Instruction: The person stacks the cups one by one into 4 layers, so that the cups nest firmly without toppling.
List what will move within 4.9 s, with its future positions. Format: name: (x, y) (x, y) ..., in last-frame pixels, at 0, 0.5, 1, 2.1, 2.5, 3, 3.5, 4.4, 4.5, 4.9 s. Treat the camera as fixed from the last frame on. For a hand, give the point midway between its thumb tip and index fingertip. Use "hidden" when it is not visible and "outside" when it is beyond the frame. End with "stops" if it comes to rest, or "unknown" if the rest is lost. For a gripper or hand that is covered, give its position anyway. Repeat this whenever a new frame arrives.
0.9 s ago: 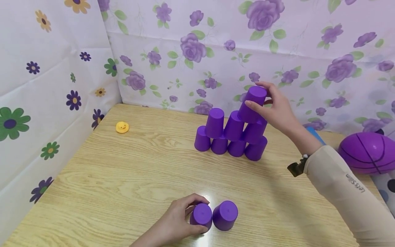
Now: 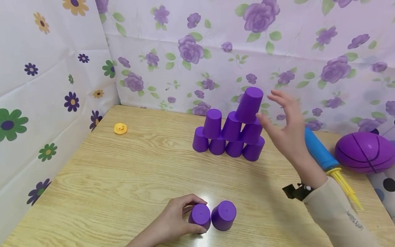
purple plastic cup: (200, 217) (195, 204) (200, 150) (216, 103) (219, 102) (225, 101) (227, 103) stops
purple plastic cup: (223, 215) (223, 215) (223, 215) (225, 215) (225, 216) (225, 215) (224, 214) (222, 211) (222, 208) (231, 186)
left hand: (205, 215) (201, 199) (200, 145) (215, 93) (222, 89) (226, 90) (226, 93) (226, 95) stops
right hand: (259, 106) (239, 148) (223, 189) (223, 212) (221, 214) (220, 213) (219, 212) (218, 209) (219, 205) (228, 182)

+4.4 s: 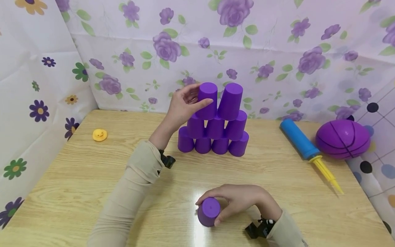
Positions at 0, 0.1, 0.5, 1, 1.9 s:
purple plastic cup: (209, 211) (208, 208) (215, 186) (233, 139) (234, 64)
right hand: (204, 210) (204, 207) (211, 183) (229, 138) (231, 55)

